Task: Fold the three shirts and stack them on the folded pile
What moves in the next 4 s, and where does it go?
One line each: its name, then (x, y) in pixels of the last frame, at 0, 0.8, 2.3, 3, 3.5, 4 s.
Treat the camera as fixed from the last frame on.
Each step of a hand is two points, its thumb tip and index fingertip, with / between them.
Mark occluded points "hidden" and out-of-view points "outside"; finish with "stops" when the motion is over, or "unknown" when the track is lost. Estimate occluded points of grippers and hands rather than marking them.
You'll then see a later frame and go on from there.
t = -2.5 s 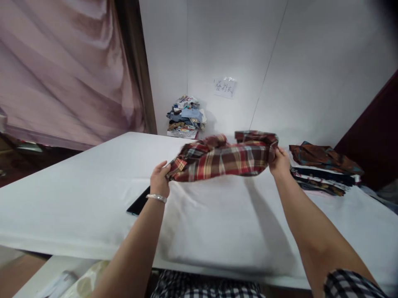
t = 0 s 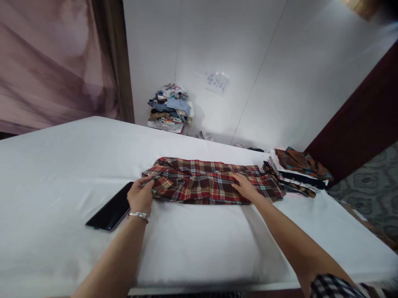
red and brown plaid shirt: (209, 183) (208, 183) (205, 184) (210, 187) (215, 187) (219, 186)
left hand: (154, 180)/(151, 177) (153, 181)/(151, 179) (154, 180)/(153, 179) (152, 180)/(150, 176) (163, 185)/(157, 178) (159, 211)/(167, 191)
right hand: (234, 184)/(231, 178) (225, 176)/(225, 174) (213, 142)/(214, 139) (257, 205)/(253, 201) (269, 225)/(260, 209) (272, 204)/(265, 201)

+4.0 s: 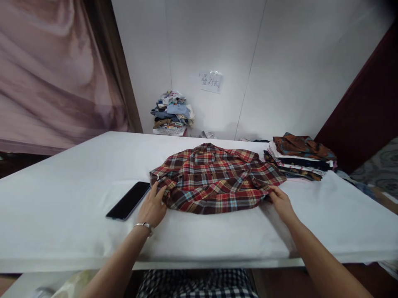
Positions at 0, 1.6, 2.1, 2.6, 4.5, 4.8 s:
red and brown plaid shirt: (215, 178) (254, 207) (240, 146) (197, 174) (201, 180) (203, 179)
left hand: (163, 203)/(168, 186) (258, 176)/(254, 178) (180, 83)/(181, 84) (187, 138)/(187, 142) (151, 186)/(153, 185) unknown

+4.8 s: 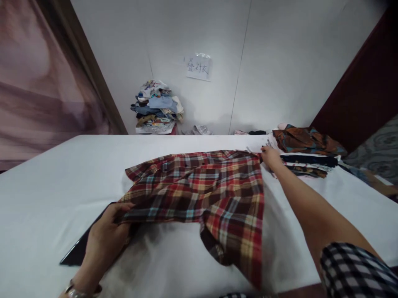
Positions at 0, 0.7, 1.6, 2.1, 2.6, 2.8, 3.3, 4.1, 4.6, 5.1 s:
red and brown plaid shirt: (193, 192) (196, 192) (191, 207) (190, 185) (190, 186) (190, 187) (192, 181) (190, 185) (195, 181) (196, 178)

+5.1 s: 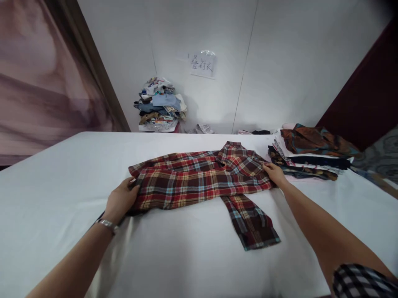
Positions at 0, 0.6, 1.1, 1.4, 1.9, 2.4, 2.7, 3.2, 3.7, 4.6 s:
red and brown plaid shirt: (200, 178) (203, 178) (203, 188) (209, 188) (211, 188) (207, 189) (206, 187) (211, 187) (215, 182) (206, 187)
right hand: (263, 166)/(263, 167) (283, 170)/(281, 164) (283, 181)/(284, 177) (284, 181)/(285, 179) (284, 180)/(284, 179) (283, 180)/(283, 181) (283, 177)/(282, 173) (266, 182)/(262, 180) (267, 181)/(264, 179) (271, 183)/(267, 180)

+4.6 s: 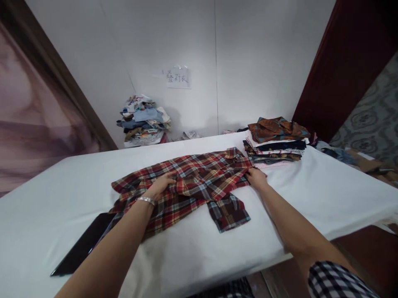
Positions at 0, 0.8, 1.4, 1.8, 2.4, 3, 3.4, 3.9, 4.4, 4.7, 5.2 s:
red and brown plaid shirt: (185, 187) (187, 187) (186, 185) (183, 187) (189, 188) (189, 191) (193, 192) (192, 191) (188, 196) (198, 197) (209, 202)
left hand: (177, 182)/(178, 172) (154, 195)/(152, 192) (159, 202)/(163, 202) (164, 227)/(163, 212) (156, 224)/(160, 227) (166, 229)/(164, 226) (161, 172)/(157, 165) (170, 165)/(171, 167) (205, 222)/(209, 224) (191, 181)/(195, 184) (203, 187)/(206, 188)
right hand: (245, 173)/(243, 172) (253, 173)/(248, 174) (252, 177)/(245, 176) (257, 169)/(257, 169) (258, 176)/(256, 173) (257, 176)/(257, 172) stops

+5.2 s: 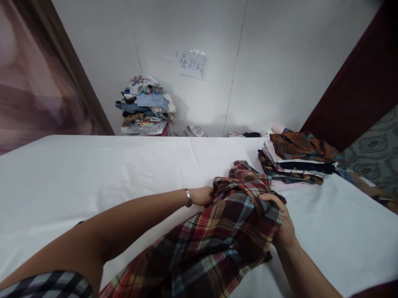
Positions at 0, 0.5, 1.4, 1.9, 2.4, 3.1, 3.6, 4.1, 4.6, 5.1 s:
red and brown plaid shirt: (224, 228) (215, 219) (186, 211) (191, 208) (169, 199) (177, 196) (189, 223) (182, 232) (187, 229) (197, 216)
right hand: (260, 206)/(261, 199) (258, 206)/(258, 200) (191, 194)/(191, 169) (230, 171)/(223, 161) (234, 170)/(230, 163) (270, 195)/(260, 191) (298, 219)/(283, 209) (247, 212)/(238, 205) (244, 181)/(240, 176) (248, 159)/(250, 161)

